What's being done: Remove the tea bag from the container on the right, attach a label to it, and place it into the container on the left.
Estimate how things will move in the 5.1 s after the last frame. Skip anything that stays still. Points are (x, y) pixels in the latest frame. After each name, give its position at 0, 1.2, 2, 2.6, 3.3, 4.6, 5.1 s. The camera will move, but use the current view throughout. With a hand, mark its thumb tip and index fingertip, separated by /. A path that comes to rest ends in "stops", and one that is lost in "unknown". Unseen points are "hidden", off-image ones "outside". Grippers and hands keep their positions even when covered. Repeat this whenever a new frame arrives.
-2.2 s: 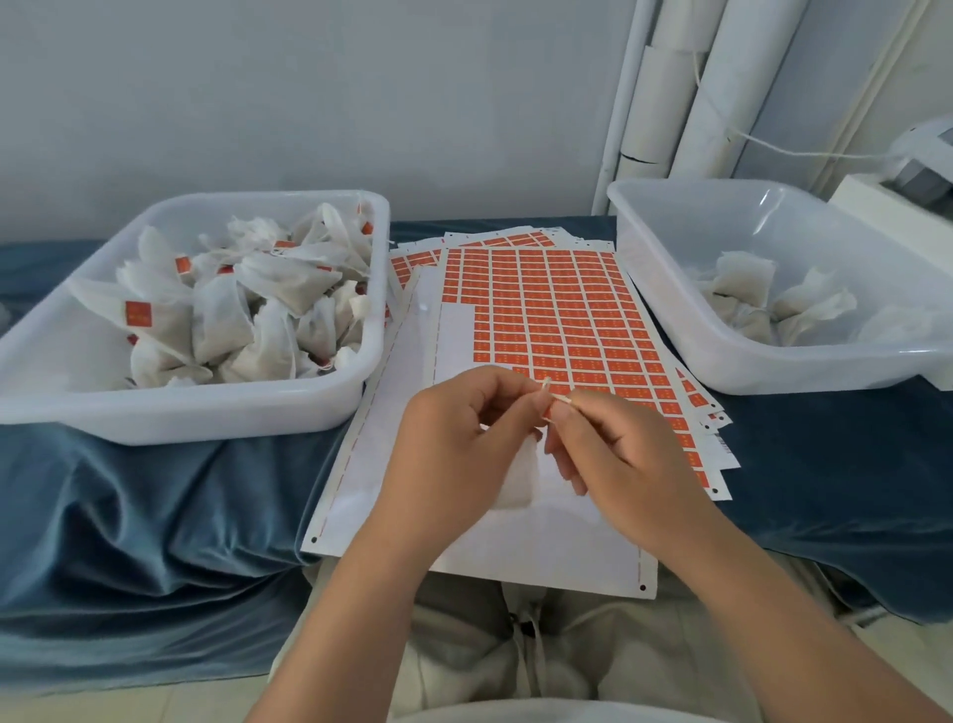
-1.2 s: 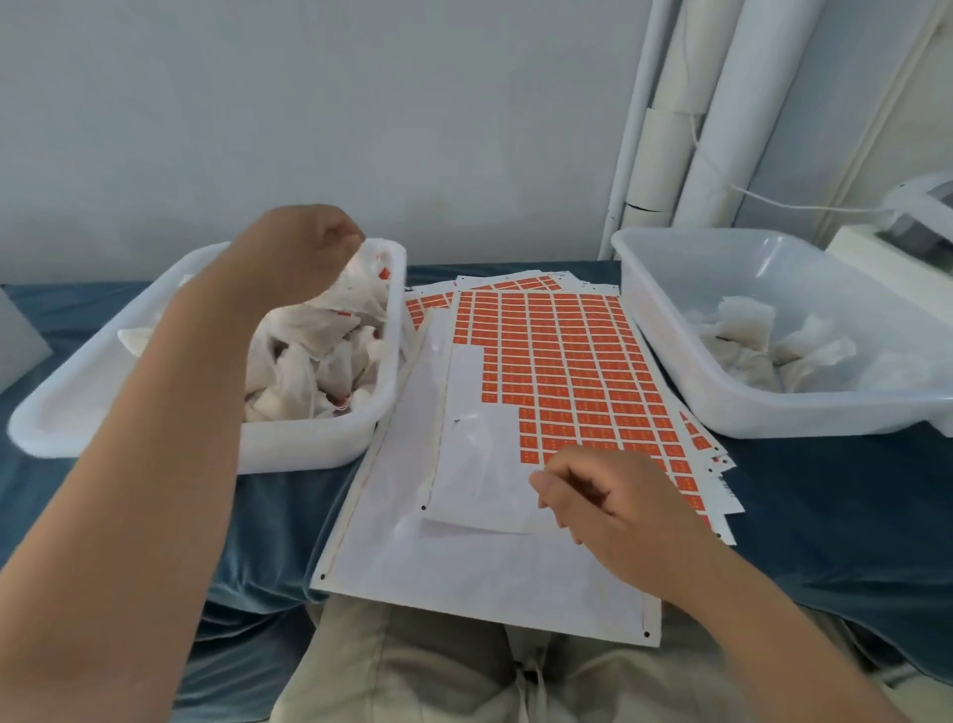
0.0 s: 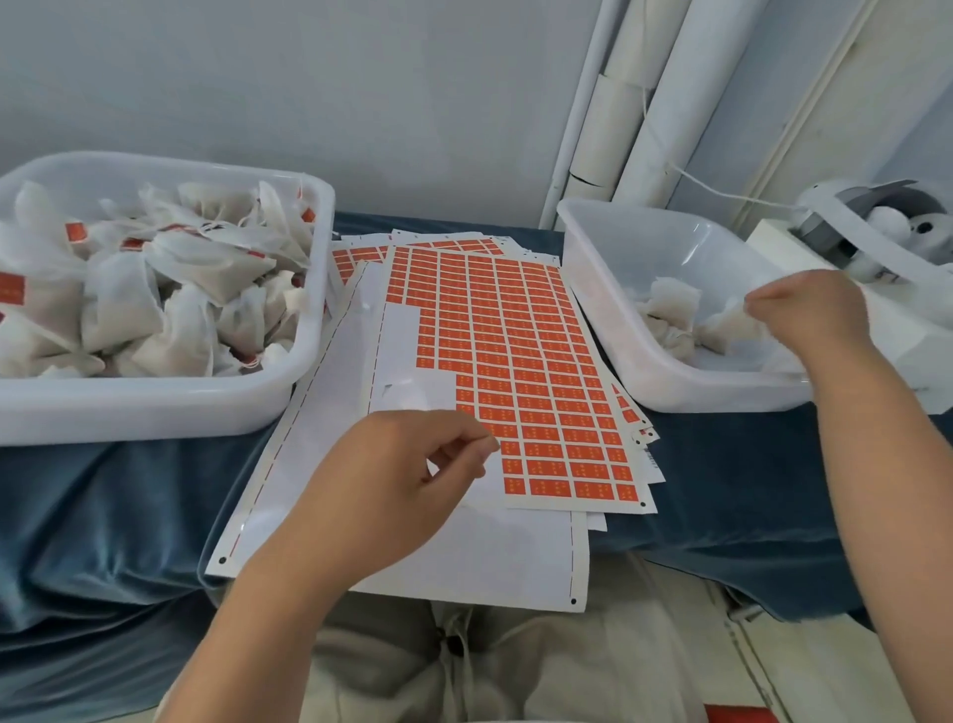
white tea bag: (730, 328) (470, 434) (445, 467) (481, 492) (573, 469) hidden hidden
sheet of orange labels: (491, 373) (491, 373) (491, 373) (491, 373) (491, 373) (519, 379) (517, 385)
left hand: (489, 441)/(498, 450) (462, 386)/(503, 398) (481, 411)/(496, 463) (496, 424)/(496, 470) (354, 368)/(353, 365) (445, 430)/(467, 403) (486, 439)/(485, 406)
right hand: (750, 302)/(753, 305) (522, 389)/(516, 363) (501, 435)/(495, 447) (574, 380)/(603, 418) (580, 368)/(569, 398) (511, 420)/(510, 445) (514, 422)/(512, 451)

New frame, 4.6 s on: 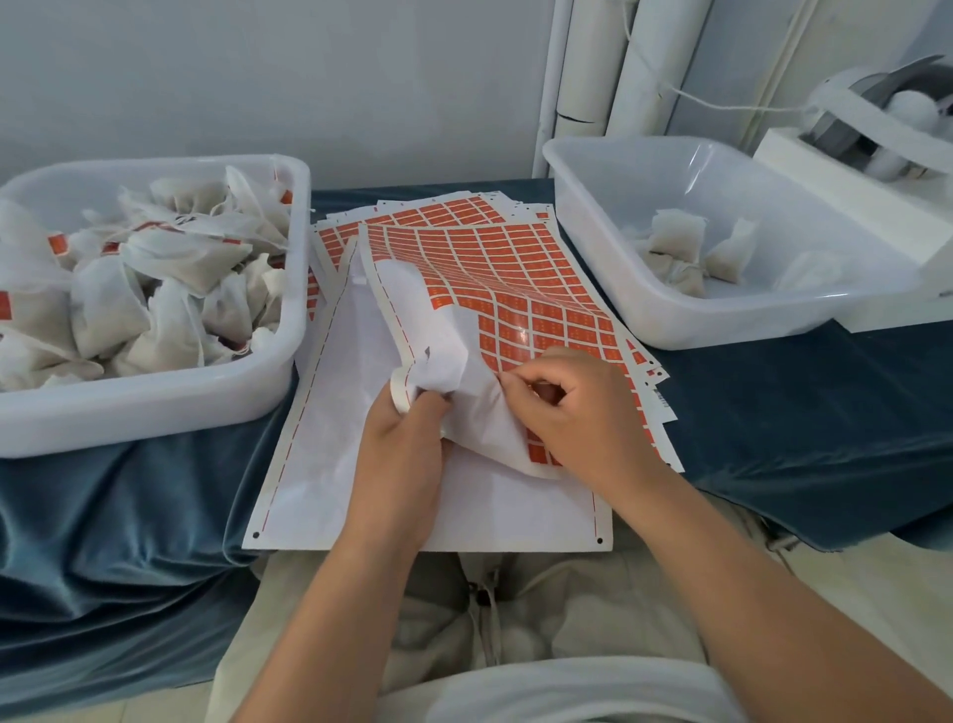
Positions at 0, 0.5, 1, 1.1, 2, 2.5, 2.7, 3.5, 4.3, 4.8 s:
white tea bag: hidden hidden hidden hidden (597, 408) (536, 450) (530, 453) (509, 453) (468, 475) (463, 480)
sheet of orange labels: (499, 328) (499, 334) (500, 332) (500, 333) (472, 328) stops
orange sticker label: hidden hidden hidden hidden (572, 303) (502, 342) (478, 344) (499, 383) (506, 396) (490, 390)
left hand: (441, 391)/(460, 362) (480, 395)/(478, 364) (443, 410)/(464, 371) (441, 412)/(457, 371) (431, 376)/(338, 316) (481, 371)/(506, 370) (457, 358)/(482, 355) (470, 382)/(478, 400) (468, 383)/(487, 406) (470, 359)/(502, 391)
right hand: (507, 374)/(509, 399) (510, 375)/(511, 405) (510, 363)/(503, 382) (513, 365)/(505, 383) (607, 283)/(583, 292) (532, 328)/(507, 335) (530, 340)/(503, 315) (525, 327)/(511, 288) (523, 334)/(508, 305) (522, 341)/(499, 317)

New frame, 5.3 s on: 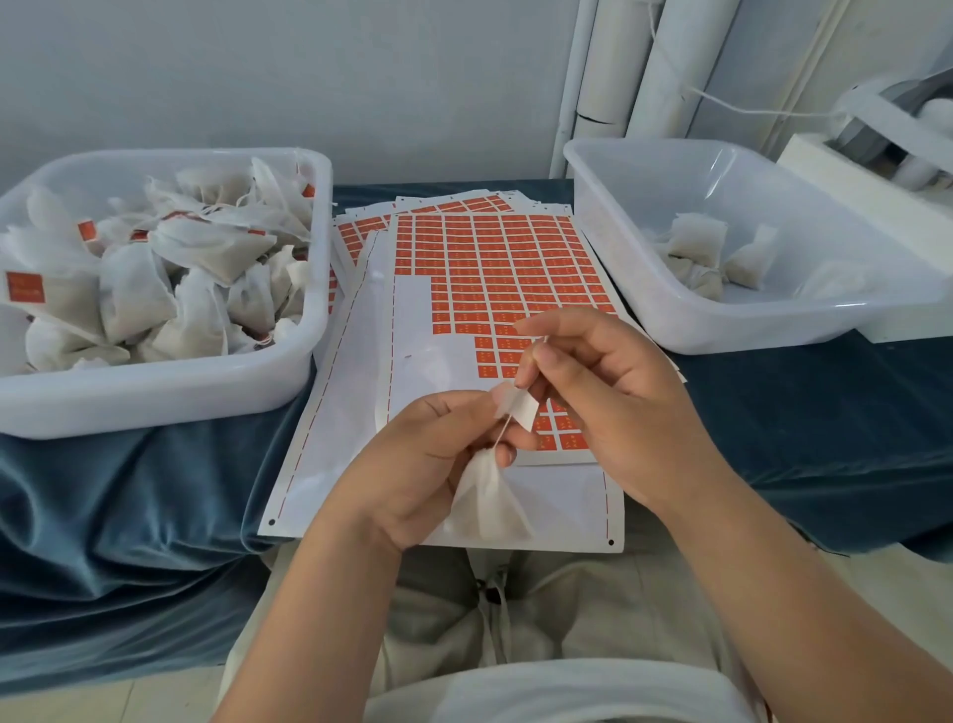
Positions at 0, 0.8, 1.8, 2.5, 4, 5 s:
white tea bag: (487, 501) (479, 468) (297, 338) (288, 288) (247, 301) (247, 301)
white tea bag: (695, 239) (695, 239) (695, 239) (695, 239) (624, 192) (487, 406)
orange sticker label: (517, 404) (521, 385) (255, 182) hidden (266, 267) (266, 267)
left hand: (517, 385)/(537, 429) (507, 366)/(518, 378) (205, 165)/(242, 196) (276, 257)/(286, 256) (522, 324)/(527, 314) (501, 362)/(522, 387)
right hand: (540, 346)/(512, 321) (548, 302)/(543, 294) (563, 321)/(502, 394) (582, 320)/(567, 360) (680, 190)/(652, 204) (517, 362)/(518, 399)

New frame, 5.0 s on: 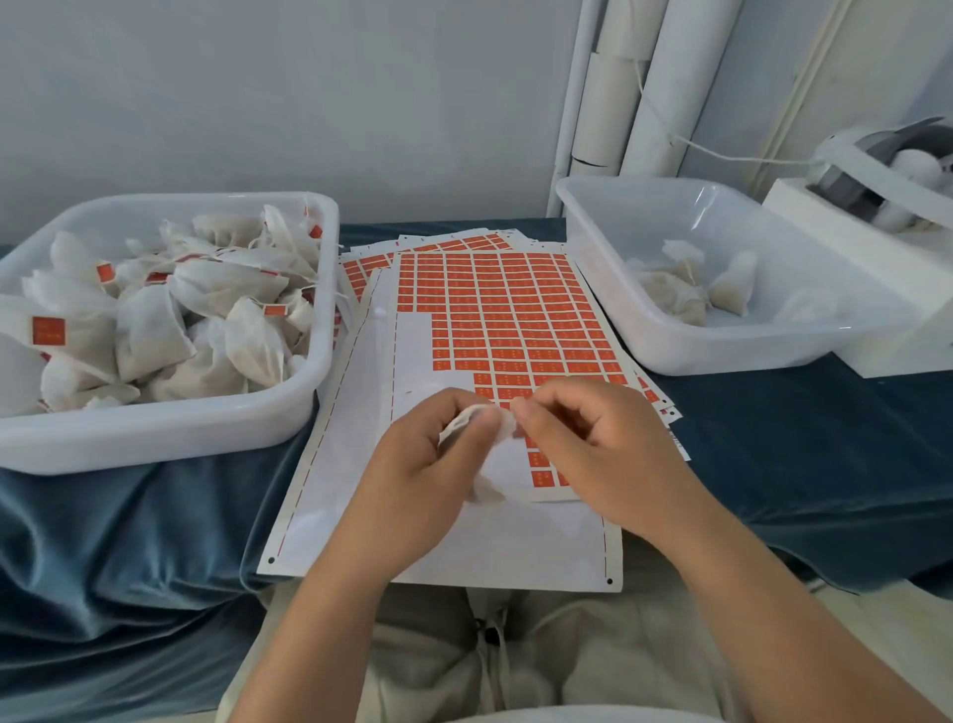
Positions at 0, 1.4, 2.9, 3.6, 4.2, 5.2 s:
white tea bag: (485, 444) (582, 450) hidden (576, 478) (540, 498) (497, 513)
orange sticker label: hidden hidden hidden (557, 363) (460, 382) (521, 432)
left hand: (498, 403)/(518, 427) (445, 389)/(450, 391) (487, 426)/(478, 391) (528, 418)/(504, 383) (441, 389)/(467, 398) (478, 415)/(500, 441)
right hand: (514, 402)/(515, 438) (564, 358)/(544, 390) (515, 416)/(539, 456) (584, 359)/(570, 383) (546, 374)/(524, 342) (526, 386)/(525, 351)

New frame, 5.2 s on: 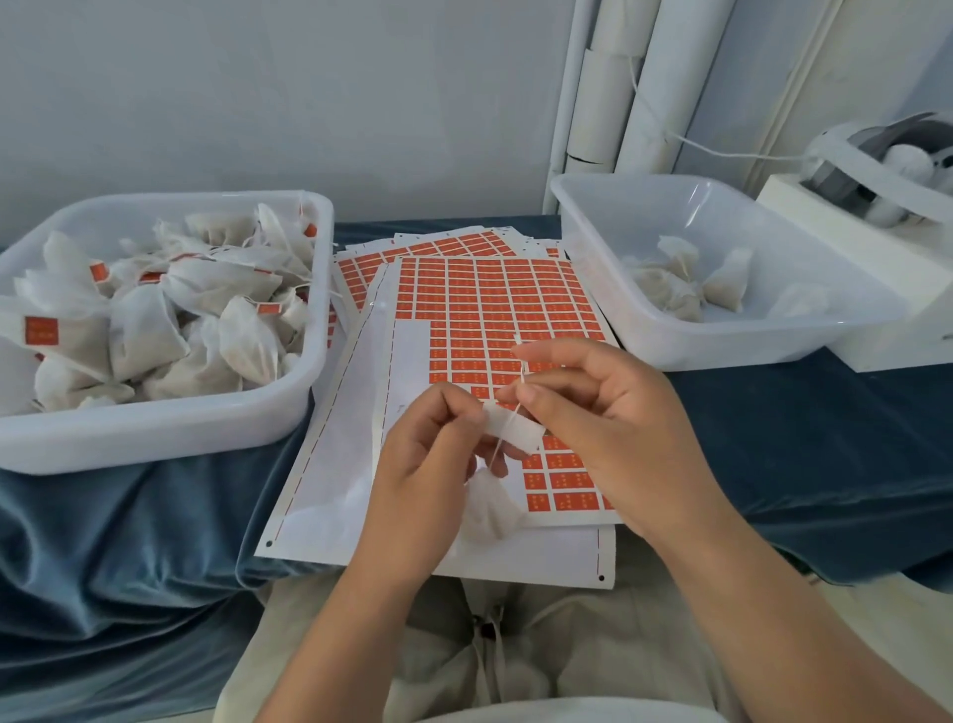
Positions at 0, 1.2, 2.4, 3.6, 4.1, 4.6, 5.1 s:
white tea bag: (488, 507) (484, 536) (486, 517) (230, 274) (195, 240) stops
orange sticker label: (514, 428) (518, 446) (509, 401) hidden (179, 254) stops
left hand: (471, 411)/(493, 436) (513, 432)/(524, 451) (497, 406)/(521, 424) (247, 248)/(230, 284) (451, 336)/(449, 367) (456, 413)/(455, 428) (457, 414)/(454, 428)
right hand: (518, 382)/(516, 347) (513, 389)/(503, 355) (512, 408)/(520, 452) (521, 404)/(485, 470) (621, 298)/(622, 321) (644, 306)/(624, 302) (672, 282)/(674, 249)

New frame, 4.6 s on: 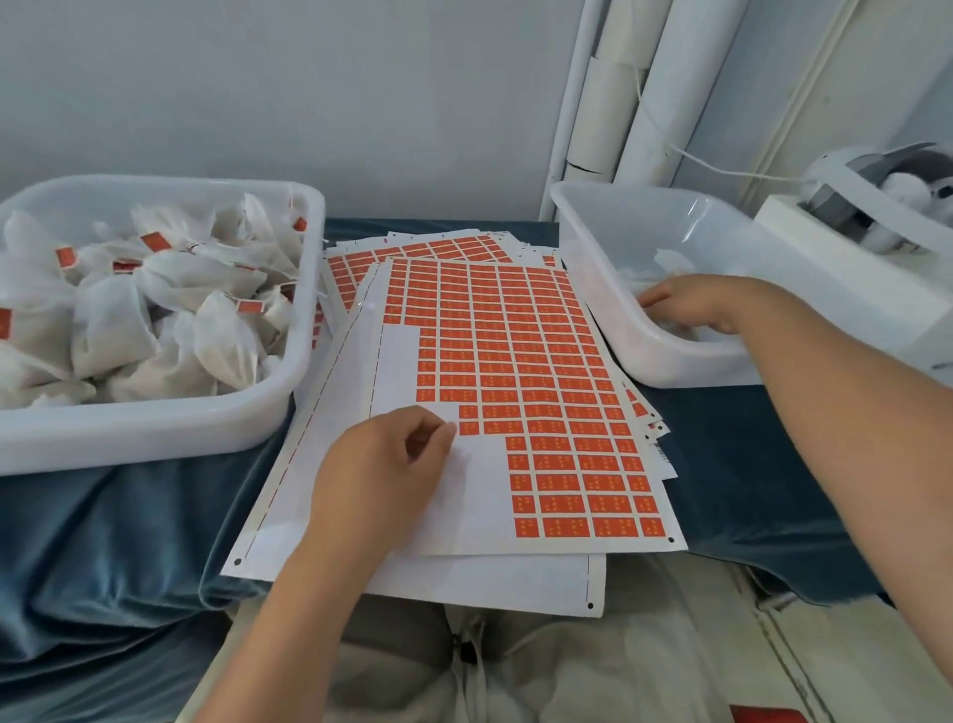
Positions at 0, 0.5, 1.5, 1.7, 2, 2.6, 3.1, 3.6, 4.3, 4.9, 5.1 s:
white tea bag: (675, 298) (676, 293) (683, 301) (680, 297) (694, 292) (517, 424) (483, 517) (474, 439) (475, 450) (487, 443) (509, 463)
left hand: (446, 425)/(443, 442) (446, 427)/(442, 441) (446, 430)/(442, 441) (446, 428)/(442, 441) (447, 429)/(442, 441) (465, 390)/(519, 400) (498, 454)/(521, 459) (466, 400)/(482, 405) (474, 418)/(483, 415) (444, 389)/(467, 431) (546, 463)/(534, 436)
right hand: (641, 321)/(620, 316) (670, 299)/(673, 265) (681, 299)/(675, 291) (684, 279)/(685, 291) (689, 265)/(712, 288) (528, 392)/(536, 389) (490, 448)/(471, 446) (491, 411)/(477, 417) (505, 384)/(484, 419) (544, 384)/(581, 430) (522, 397)/(527, 453)

